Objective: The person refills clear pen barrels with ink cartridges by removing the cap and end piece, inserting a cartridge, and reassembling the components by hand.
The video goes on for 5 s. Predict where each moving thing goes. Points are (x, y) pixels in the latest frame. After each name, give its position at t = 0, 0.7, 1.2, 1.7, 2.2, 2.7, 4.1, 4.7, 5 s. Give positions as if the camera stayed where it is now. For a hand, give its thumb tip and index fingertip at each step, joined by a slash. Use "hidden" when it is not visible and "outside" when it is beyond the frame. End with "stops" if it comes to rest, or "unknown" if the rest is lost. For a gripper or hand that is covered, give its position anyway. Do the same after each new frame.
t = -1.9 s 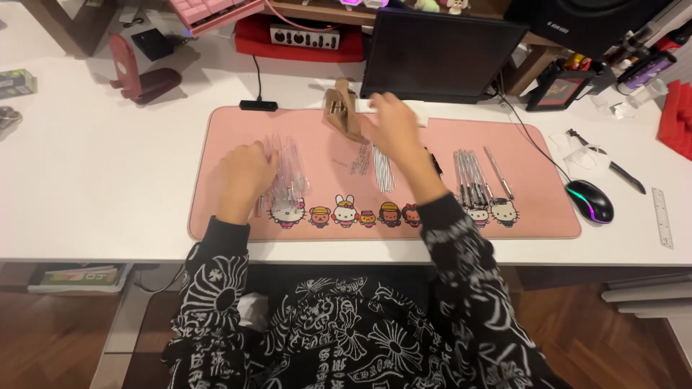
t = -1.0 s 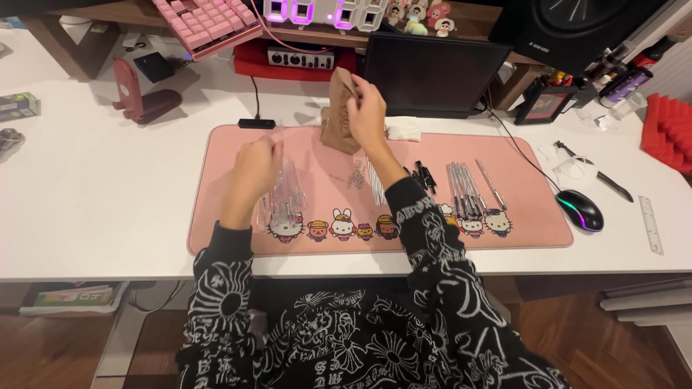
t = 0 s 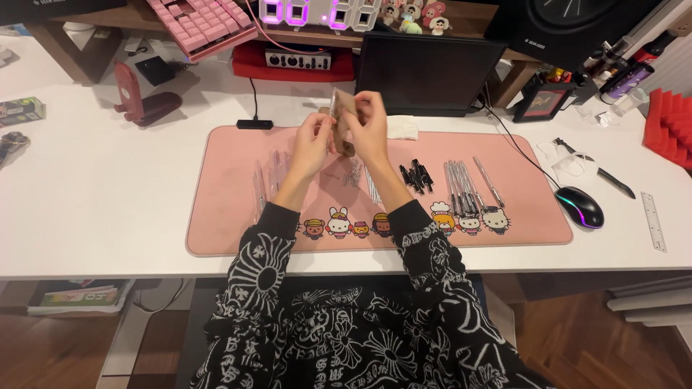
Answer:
clear pen barrel: (331, 116) (338, 119) (351, 115) (346, 109) (351, 110) (343, 106) (346, 115) (342, 110) (352, 124)
left hand: (327, 118)/(335, 120) (335, 126)/(334, 134) (333, 135)/(335, 139) (334, 134)/(331, 131) (324, 121)/(327, 131) (333, 130)/(324, 136) (342, 143)/(331, 141) (335, 138)/(328, 133) (345, 148)/(338, 142)
right hand: (344, 111)/(354, 99) (337, 114)/(329, 120) (353, 106)/(346, 106) (338, 114)/(334, 120) (348, 111)/(340, 114) (338, 116)/(332, 114) (349, 109)/(341, 108) (342, 114)/(335, 114) (364, 105)/(357, 105)

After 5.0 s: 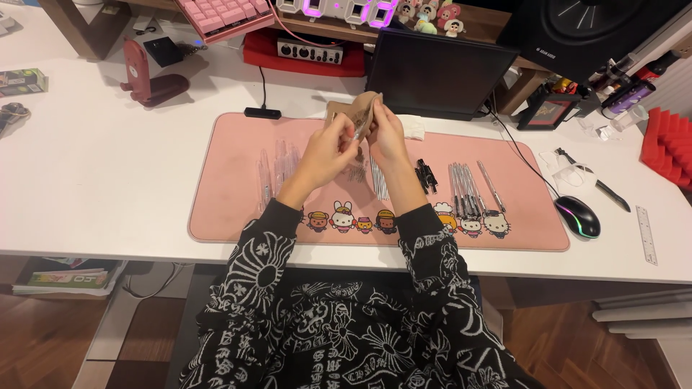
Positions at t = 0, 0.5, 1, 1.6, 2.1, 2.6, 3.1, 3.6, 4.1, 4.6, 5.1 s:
clear pen barrel: (364, 121) (362, 112) (365, 124) (362, 126) (359, 122) (359, 119) (340, 114) (332, 125) (350, 125) stops
left hand: (358, 144)/(352, 138) (354, 132)/(351, 144) (361, 143)/(349, 148) (360, 143)/(347, 150) (354, 136)/(348, 141) (350, 126)/(345, 136) (338, 112)/(336, 104) (326, 109)/(328, 111) (353, 132)/(349, 131) stops
right hand: (377, 104)/(369, 103) (366, 107)/(360, 103) (384, 101)/(378, 101) (376, 105)/(371, 105) (386, 102)/(382, 101) (387, 101)/(382, 104) (370, 103)/(365, 108) (373, 102)/(365, 103) (362, 108)/(354, 107) (363, 108)/(354, 109) (367, 108)/(355, 113)

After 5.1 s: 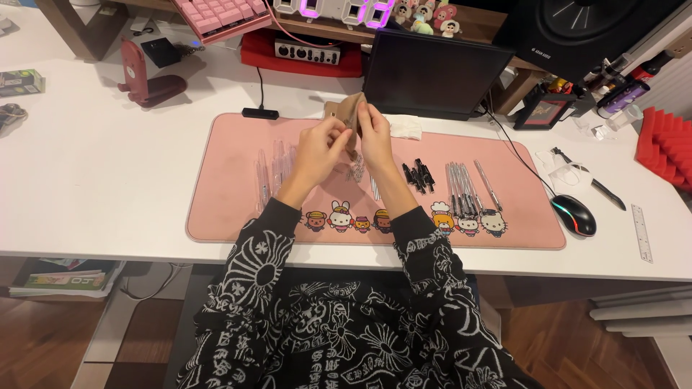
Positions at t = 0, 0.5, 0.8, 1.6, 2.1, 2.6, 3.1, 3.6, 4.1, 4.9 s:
clear pen barrel: (349, 124) (351, 122) (353, 122) (346, 123) (349, 124) (351, 124) (352, 121) (336, 115) (327, 106) (329, 109)
left hand: (350, 132)/(348, 132) (350, 132)/(351, 132) (349, 132)/(351, 132) (345, 128)/(345, 128) (346, 130)/(346, 131) (349, 133)/(350, 135) (349, 132)/(350, 134) (331, 120)/(338, 123) (324, 114)/(329, 116) (328, 113)/(334, 114)
right hand: (364, 108)/(352, 113) (365, 105)/(354, 112) (364, 103)/(358, 108) (344, 109)/(348, 101) (355, 109)/(353, 105) (361, 108)/(356, 105) (363, 106)/(358, 103) (368, 104)/(364, 100) (331, 156)/(333, 152) (347, 121)/(343, 114)

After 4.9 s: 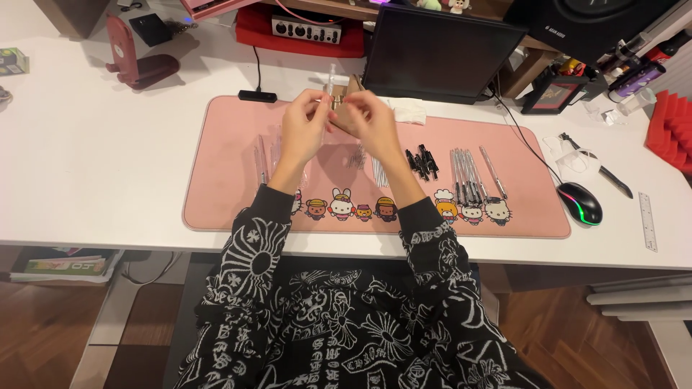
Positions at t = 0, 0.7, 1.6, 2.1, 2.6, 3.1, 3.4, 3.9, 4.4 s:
clear pen barrel: (329, 93) (341, 106) (326, 87) (333, 92) (337, 92) (338, 92) (341, 92) stops
small metal spring: hidden (383, 86) (368, 83) (370, 86) (368, 89) hidden hidden hidden hidden
left hand: (327, 97)/(334, 98) (335, 108)/(334, 103) (316, 87)/(312, 83) (320, 88)/(316, 86) (321, 89)/(317, 86) (322, 90)/(323, 87) (319, 88)/(325, 87) (319, 89)/(324, 86) (325, 92)/(328, 88)
right hand: (347, 106)/(343, 98) (395, 82)/(394, 79) (380, 85)/(380, 77) (383, 84)/(381, 77) (374, 88)/(373, 81) (374, 88)/(372, 82) (376, 86)/(373, 79) stops

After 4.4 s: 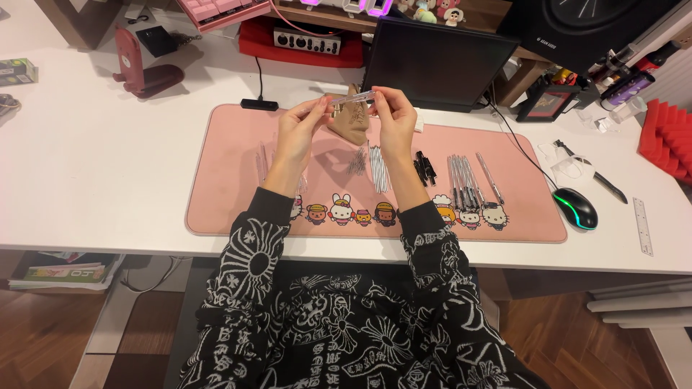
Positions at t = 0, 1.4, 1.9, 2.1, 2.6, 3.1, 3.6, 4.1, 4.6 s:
clear pen barrel: (344, 100) (357, 111) (350, 134) (347, 131) (349, 191) (348, 195) stops
white ink cartridge: hidden hidden hidden hidden hidden hidden (376, 110) (321, 85) (330, 84)
left hand: (326, 99)/(328, 96) (352, 121)/(350, 111) (357, 128)/(356, 129) (354, 130)/(350, 131) (342, 205)/(339, 198) (340, 208)/(334, 201) (360, 148)/(356, 152) (325, 112)/(334, 114) (331, 111)/(342, 113)
right hand: (378, 93)/(374, 85) (377, 93)/(378, 82) (355, 105)/(355, 91) (365, 106)/(364, 99) (385, 162)/(392, 163) (388, 164)/(394, 161) (371, 124)/(379, 127) (353, 79)/(362, 76) (358, 100)/(367, 97)

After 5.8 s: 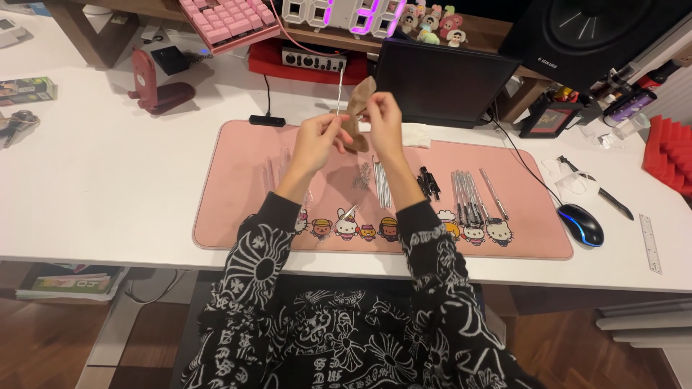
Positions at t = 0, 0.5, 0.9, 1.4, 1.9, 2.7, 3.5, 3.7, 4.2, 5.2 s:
brown cloth: (358, 111) (344, 125) (345, 124) (347, 122) (345, 122) (349, 120) (361, 122) stops
white ink cartridge: (339, 93) (340, 110) (350, 113) (354, 118) (351, 113) (352, 117) (356, 128) stops
left hand: (339, 118)/(350, 117) (339, 131)/(343, 130) (344, 135)/(347, 137) (347, 137)/(348, 140) (345, 134)/(346, 137) (345, 134)/(346, 138) (348, 141)/(350, 144) (347, 137)/(347, 142) (345, 130)/(348, 136) (350, 133)/(350, 138)
right hand: (371, 100)/(368, 100) (346, 123)/(341, 129) (342, 121)/(341, 125) (353, 114)/(348, 123) (347, 116)/(344, 121) (351, 114)/(349, 119) (368, 108)/(364, 111) stops

